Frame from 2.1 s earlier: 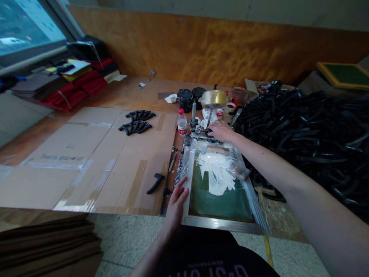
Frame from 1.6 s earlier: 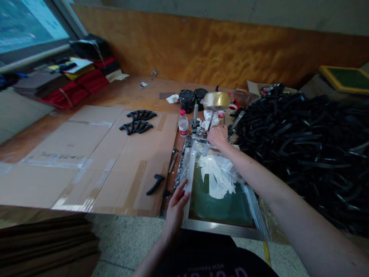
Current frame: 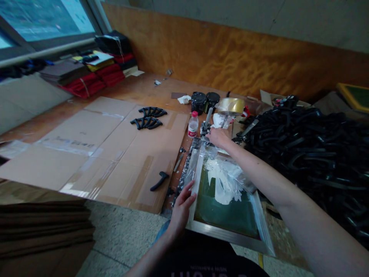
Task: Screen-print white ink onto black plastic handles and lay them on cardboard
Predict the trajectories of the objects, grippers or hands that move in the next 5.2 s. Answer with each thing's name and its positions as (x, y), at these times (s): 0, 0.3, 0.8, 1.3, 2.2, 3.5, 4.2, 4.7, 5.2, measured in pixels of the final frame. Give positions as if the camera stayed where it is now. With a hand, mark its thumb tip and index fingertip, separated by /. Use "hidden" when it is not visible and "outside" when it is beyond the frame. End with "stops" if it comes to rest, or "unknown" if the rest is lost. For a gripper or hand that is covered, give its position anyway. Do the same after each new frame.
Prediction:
right hand: (207, 134)/(212, 134) (208, 139)/(206, 135) (207, 137)/(207, 133) (205, 134)/(211, 133) (206, 133)/(209, 136) (230, 141)/(237, 141) (230, 140)/(235, 140) unknown

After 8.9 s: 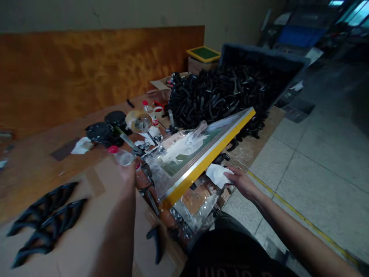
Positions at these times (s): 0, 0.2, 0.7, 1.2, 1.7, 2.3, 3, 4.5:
clear plastic bottle with red cap: hidden hidden (129, 206) (187, 206) (189, 200) (169, 213) (159, 214) (175, 207)
white wiping cloth: (219, 175) (219, 178) (219, 179) (215, 192) (218, 187) (193, 175) (200, 170) (207, 189)
right hand: (223, 173)/(222, 173) (224, 174)/(223, 174) (223, 177)/(221, 176) (217, 189)/(212, 186) (220, 188)/(215, 185) (199, 178)/(194, 182) (204, 177)/(199, 178) (208, 189)/(204, 187)

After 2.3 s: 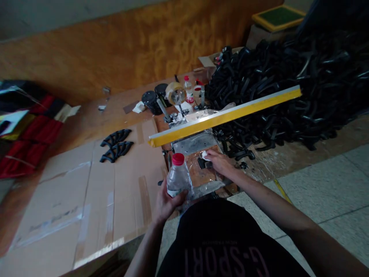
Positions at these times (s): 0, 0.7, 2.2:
clear plastic bottle with red cap: (178, 177) (169, 173) (186, 178)
white wiping cloth: (205, 155) (214, 154) (208, 167)

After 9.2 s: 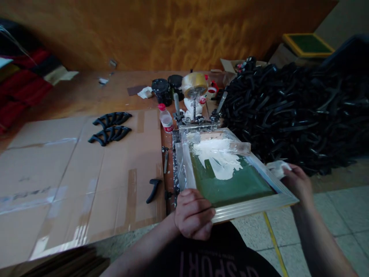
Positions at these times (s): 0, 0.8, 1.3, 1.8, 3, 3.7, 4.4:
aluminium screen-printing frame with green mesh: (228, 171) (214, 169) (211, 169) (210, 173) (211, 170) (213, 170) (214, 171)
white wiping cloth: (278, 168) (210, 164) (200, 167) (205, 172) (204, 161) (205, 167) (203, 151)
left hand: (211, 224)/(215, 215) (210, 226)/(211, 217) (208, 226)/(209, 204) (206, 225)/(204, 204) (207, 223)/(208, 207) stops
right hand: (291, 158)/(290, 157) (216, 160)/(210, 162) (207, 162)/(204, 162) (202, 172)/(203, 168) (208, 164)/(205, 167) (209, 165)/(204, 169) (207, 150)/(202, 154)

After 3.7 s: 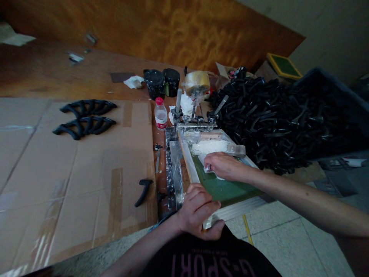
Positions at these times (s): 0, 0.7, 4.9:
aluminium screen-printing frame with green mesh: (222, 170) (222, 170) (249, 141)
white wiping cloth: (206, 166) (205, 150) hidden
right hand: (210, 165)/(205, 168) (209, 150)/(204, 154) (333, 138)/(325, 139)

